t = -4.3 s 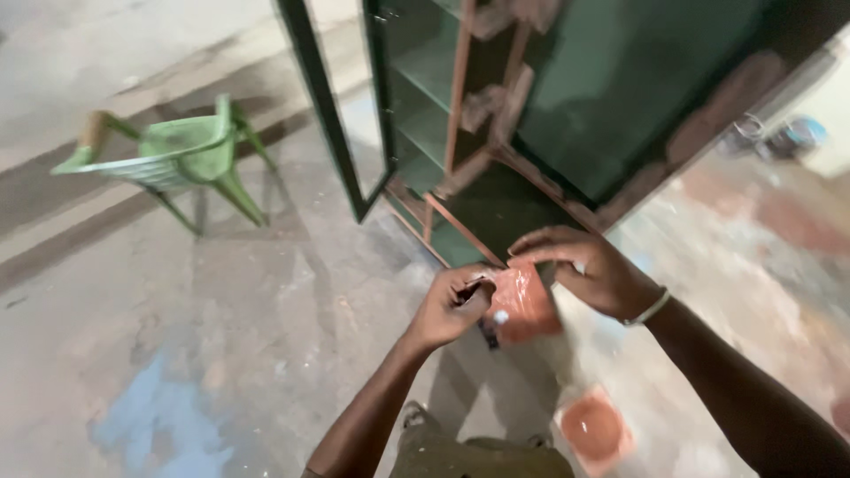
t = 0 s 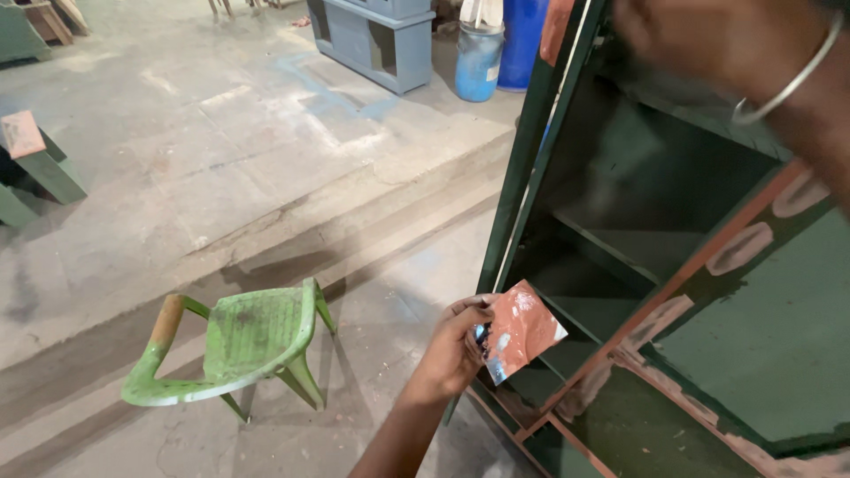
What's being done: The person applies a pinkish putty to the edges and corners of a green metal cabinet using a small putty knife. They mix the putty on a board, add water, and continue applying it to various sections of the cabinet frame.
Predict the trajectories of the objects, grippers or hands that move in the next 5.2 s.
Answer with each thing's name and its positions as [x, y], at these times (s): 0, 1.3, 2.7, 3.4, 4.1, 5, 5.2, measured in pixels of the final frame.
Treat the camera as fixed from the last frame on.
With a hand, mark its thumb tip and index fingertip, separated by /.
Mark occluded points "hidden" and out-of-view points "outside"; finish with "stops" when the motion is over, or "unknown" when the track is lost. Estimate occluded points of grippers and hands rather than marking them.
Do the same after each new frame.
putty-covered flat scraper: [519, 331] [493, 339] [434, 330] [434, 343] [425, 347] [431, 371] [442, 372]
left hand: [485, 314]/[501, 299] [460, 329]/[476, 318] [404, 334]/[416, 315] [403, 350]/[414, 330] [395, 353]/[404, 333] [405, 361]/[413, 345] [413, 355]/[419, 348]
right hand: [623, 36]/[614, 22] [518, 242]/[474, 225] [426, 119]/[395, 115] [436, 209]/[392, 209] [429, 178]/[378, 166] [480, 337]/[432, 328] [475, 362]/[426, 344]

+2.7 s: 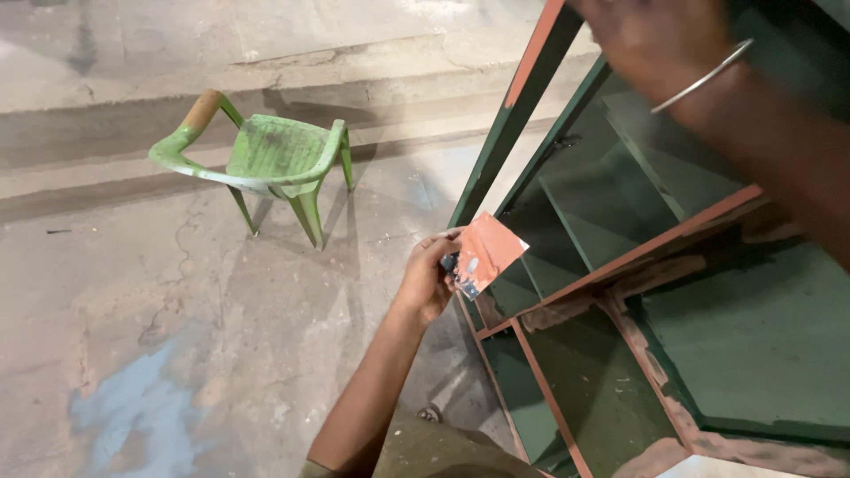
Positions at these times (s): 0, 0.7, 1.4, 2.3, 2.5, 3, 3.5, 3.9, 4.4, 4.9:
putty-covered flat scraper: [486, 254] [480, 265] [468, 266] [466, 290] [474, 295] [465, 273] [464, 271] [478, 260] [483, 248] [469, 263]
left hand: [456, 245]/[474, 232] [448, 258]/[465, 245] [439, 258]/[454, 244] [446, 270]/[458, 259] [454, 267]/[461, 263] [436, 257]/[448, 249] [435, 247]/[452, 236] [443, 234]/[464, 221] [447, 229]/[467, 219] [441, 243]/[464, 232]
right hand: [605, 16]/outside [547, 133]/[504, 112] [563, 93]/[517, 53] [534, 280]/[495, 251] [516, 301]/[479, 263] [538, 214]/[510, 146] [599, 89]/[554, 38] [575, 43]/[527, 0] [605, 40]/[577, 12] [582, 18]/[577, 13]

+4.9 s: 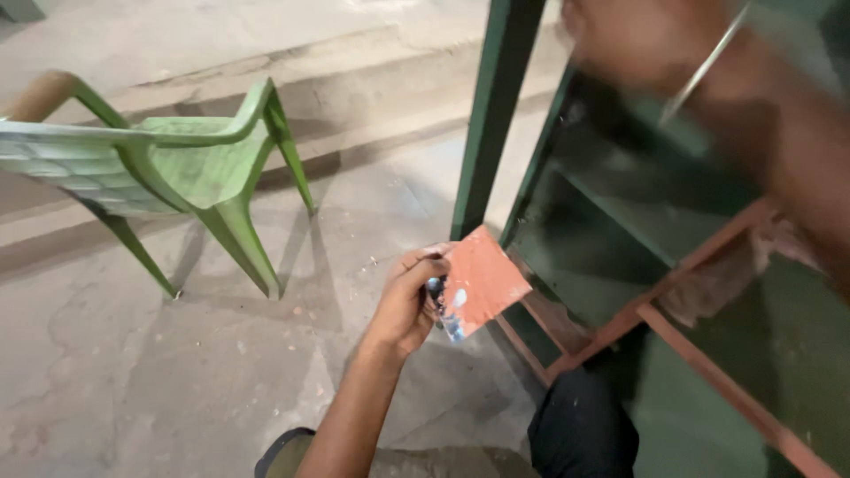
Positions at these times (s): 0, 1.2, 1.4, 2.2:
putty-covered flat scraper: [478, 281] [451, 307] [457, 318] [451, 295]
left hand: [445, 264]/[468, 249] [418, 296]/[436, 281] [424, 302]/[441, 284] [417, 289]/[432, 275]
right hand: [564, 17]/[557, 13] [488, 195]/[433, 165] [484, 291]/[435, 254] [510, 303]/[460, 251]

